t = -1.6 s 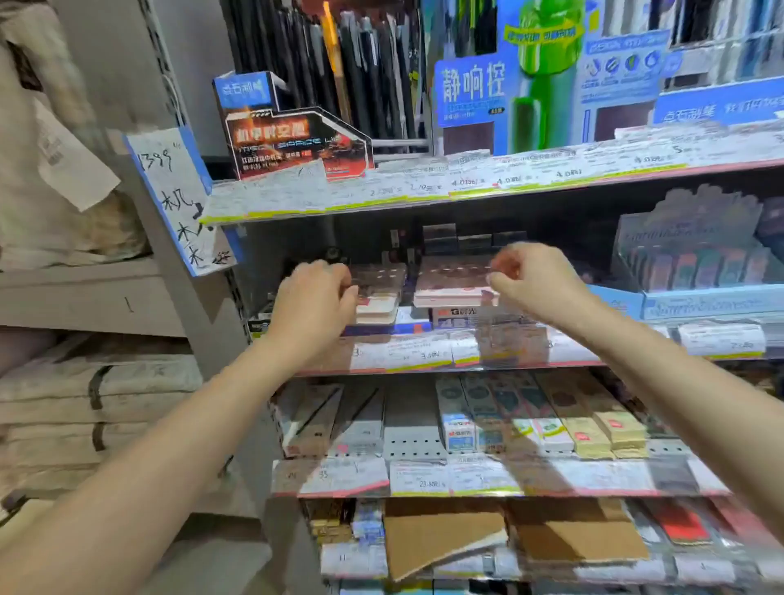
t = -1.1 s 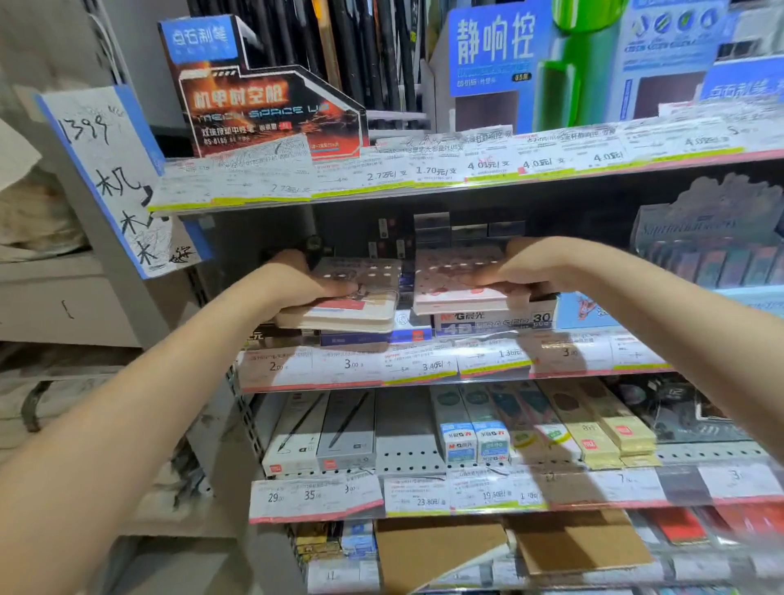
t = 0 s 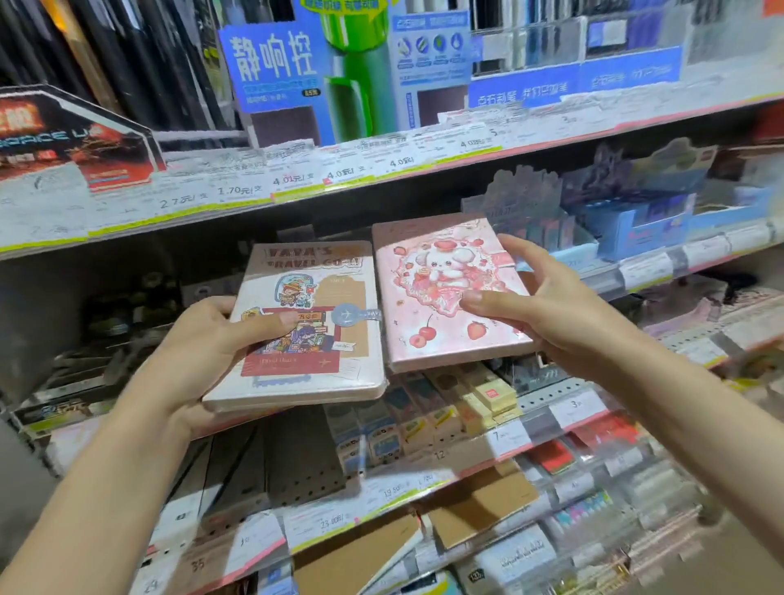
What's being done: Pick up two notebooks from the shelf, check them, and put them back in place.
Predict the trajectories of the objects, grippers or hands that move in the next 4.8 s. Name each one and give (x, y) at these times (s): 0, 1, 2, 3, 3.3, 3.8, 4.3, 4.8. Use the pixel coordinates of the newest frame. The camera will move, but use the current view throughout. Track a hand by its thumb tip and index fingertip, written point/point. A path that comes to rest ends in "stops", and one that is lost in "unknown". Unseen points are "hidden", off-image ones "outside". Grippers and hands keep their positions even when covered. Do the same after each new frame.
white cartoon travel notebook: (304, 324) outside outside outside outside outside outside outside
pink cartoon notebook: (448, 291) outside outside outside outside outside outside outside
left hand: (299, 321)/(289, 314) outside outside outside outside outside outside outside
right hand: (464, 307)/(477, 243) outside outside outside outside outside outside outside

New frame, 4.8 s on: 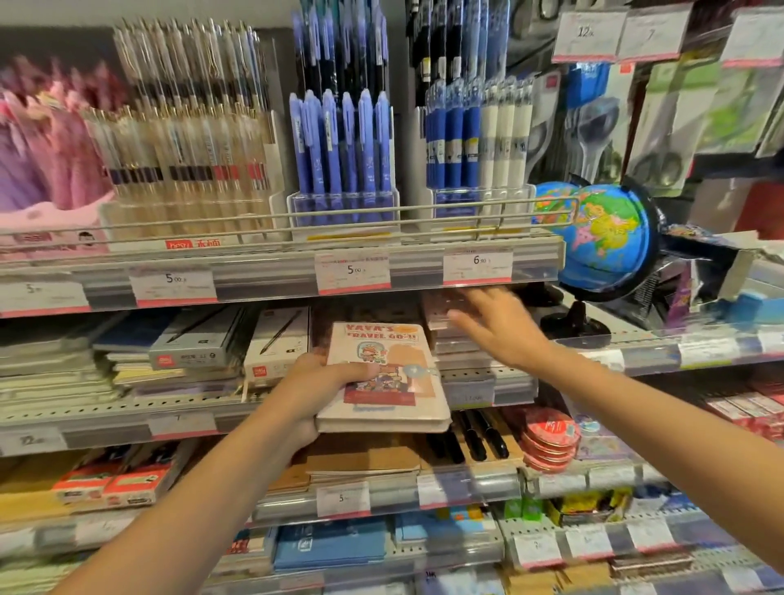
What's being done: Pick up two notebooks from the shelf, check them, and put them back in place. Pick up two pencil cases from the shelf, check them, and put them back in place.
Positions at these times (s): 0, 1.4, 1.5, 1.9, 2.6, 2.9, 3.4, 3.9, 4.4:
white cartoon travel notebook: (382, 374) (393, 320) (394, 321) (366, 324) (354, 320) stops
pink cartoon notebook: (456, 309) (478, 308) (478, 307) (477, 311) (477, 311) (477, 311) (477, 311) (477, 311) hidden
grey pen box: (196, 337) (196, 337) (196, 337) (196, 337) (204, 335) (204, 341) (211, 351) (182, 381) outside
white pen box: (277, 341) (277, 341) (277, 341) (277, 341) (268, 336) (271, 339) (278, 351) (253, 364) (53, 422)
left hand: (382, 373)/(368, 368) (382, 339)/(375, 318) (382, 340)/(377, 320) (334, 327)/(330, 316) (226, 344)/(184, 328) (201, 329)/(194, 317) (198, 363)/(196, 355) (162, 411)/(185, 382) outside
right hand: (448, 313)/(455, 296) (429, 330)/(432, 320) (429, 330)/(430, 320) (364, 320)/(368, 304) (227, 367)/(293, 323) (233, 376)/(298, 330) (257, 361)/(311, 354) (252, 380)/(251, 364) (36, 453)/(59, 384)

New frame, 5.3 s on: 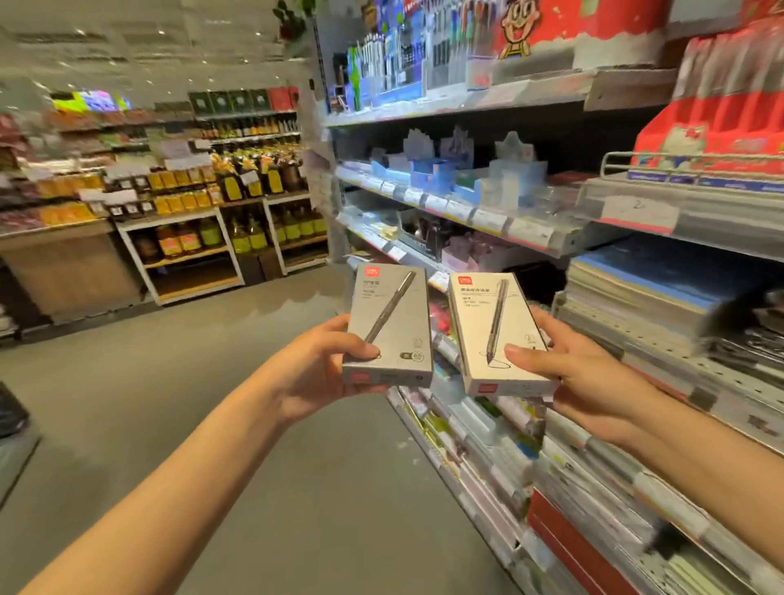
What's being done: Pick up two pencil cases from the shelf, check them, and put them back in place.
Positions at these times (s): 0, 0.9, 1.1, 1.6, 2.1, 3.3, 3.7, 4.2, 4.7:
grey pen box: (388, 325) (298, 215) (281, 208) (285, 198) (310, 193) (318, 192) (329, 197) (359, 203) (363, 206)
white pen box: (499, 332) (354, 215) (339, 212) (326, 206) (343, 199) (350, 197) (339, 183) (346, 190) (354, 197)
left hand: (374, 363)/(396, 327) (292, 223)/(300, 212) (276, 215)/(282, 206) (279, 203)/(284, 196) (302, 194)/(310, 189) (304, 193)/(319, 191) (315, 197)/(330, 197) (345, 203)/(353, 196) (353, 210)/(362, 203)
right hand: (504, 360)/(493, 304) (346, 218)/(348, 202) (331, 214)/(334, 200) (315, 204)/(323, 198) (335, 199)/(344, 192) (341, 205)/(352, 207) (333, 191)/(346, 191) (357, 197)/(359, 201) (349, 208)/(368, 209)

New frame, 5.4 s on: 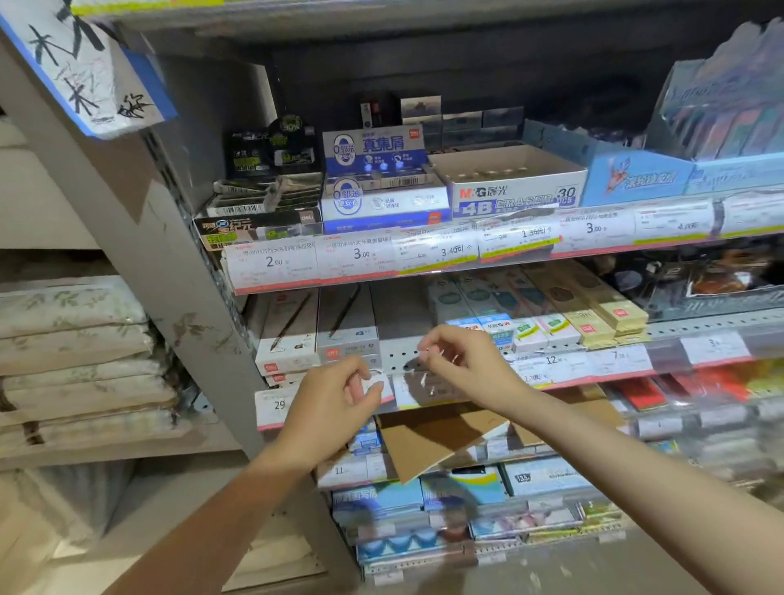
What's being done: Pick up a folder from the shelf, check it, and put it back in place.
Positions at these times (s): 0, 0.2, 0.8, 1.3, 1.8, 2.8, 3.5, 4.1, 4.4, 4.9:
brown kraft notebook: (439, 437) (439, 437) (438, 439) (468, 440) (560, 420) (569, 417) (613, 436) (721, 557) outside outside
brown kraft notebook: (570, 411) (570, 411) (570, 411) (570, 411) (570, 411) (538, 403) hidden hidden hidden hidden
left hand: (378, 385)/(371, 388) (394, 446)/(393, 465) (415, 453)/(390, 460) (439, 462)/(414, 433) (523, 425)/(501, 422) (521, 428)/(520, 431) (574, 445)/(549, 424) (647, 578)/(625, 512) outside/(756, 536) outside
right hand: (423, 349)/(416, 353) (465, 401)/(483, 428) (484, 410)/(505, 426) (513, 430)/(516, 424) (603, 417)/(597, 413) (597, 409)/(622, 409) (672, 445)/(648, 432) outside/(749, 553) outside outside

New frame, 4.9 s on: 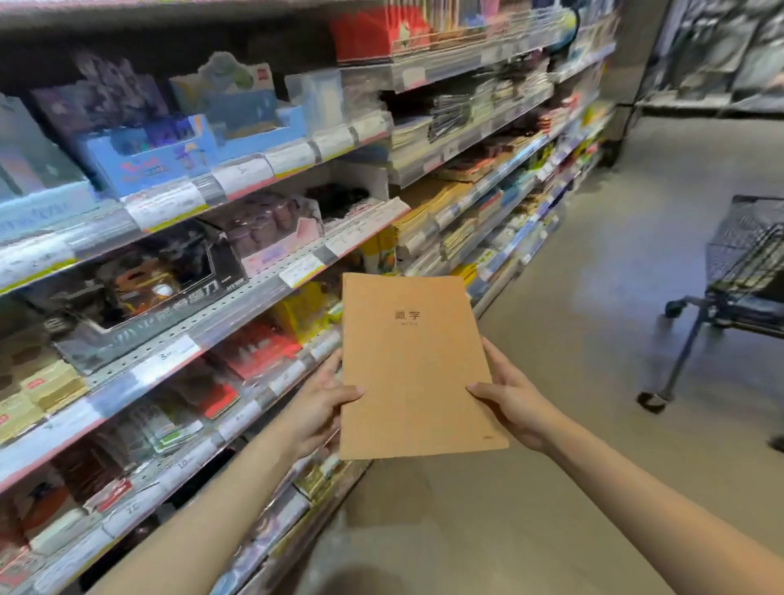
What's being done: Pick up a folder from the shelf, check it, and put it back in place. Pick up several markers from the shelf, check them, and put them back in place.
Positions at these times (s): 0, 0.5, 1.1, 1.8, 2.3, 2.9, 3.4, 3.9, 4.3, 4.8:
brown kraft notebook: (416, 364) (544, 249) (562, 169) (607, 127) (566, 123) (539, 130) (530, 133) (521, 135) stops
left hand: (369, 395)/(371, 351) (506, 268)/(509, 239) (534, 183)/(531, 169) (584, 143)/(581, 133) (550, 140)/(546, 130) (535, 138)/(529, 132) (548, 156)/(540, 142) (526, 150)/(520, 144) (525, 150)/(519, 147) (532, 127)/(532, 132)
right hand: (466, 386)/(458, 335) (576, 279)/(585, 246) (586, 189)/(595, 169) (626, 138)/(625, 125) (579, 126)/(575, 120) (541, 130)/(531, 128) (530, 133)/(521, 133) (528, 134)/(520, 134) (526, 135)/(520, 137) (531, 127)/(528, 127)

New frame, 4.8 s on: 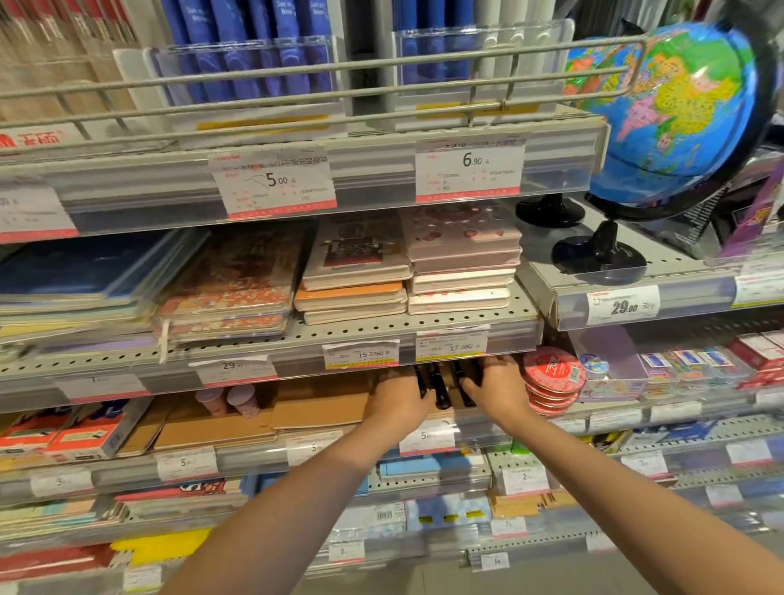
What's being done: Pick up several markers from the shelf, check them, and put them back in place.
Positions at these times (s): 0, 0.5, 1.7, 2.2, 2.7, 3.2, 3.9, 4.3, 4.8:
pair of black markers: (430, 384) hidden (287, 424) outside outside outside outside hidden hidden
pair of black markers: (468, 380) (463, 374) (353, 405) (52, 509) outside outside outside hidden hidden
left hand: (434, 388)/(416, 403) (437, 393)/(429, 384) (280, 471)/(280, 450) outside outside outside outside outside outside
right hand: (463, 379)/(479, 368) (452, 393)/(461, 380) (339, 434)/(342, 397) (9, 578)/(25, 514) outside outside outside outside outside

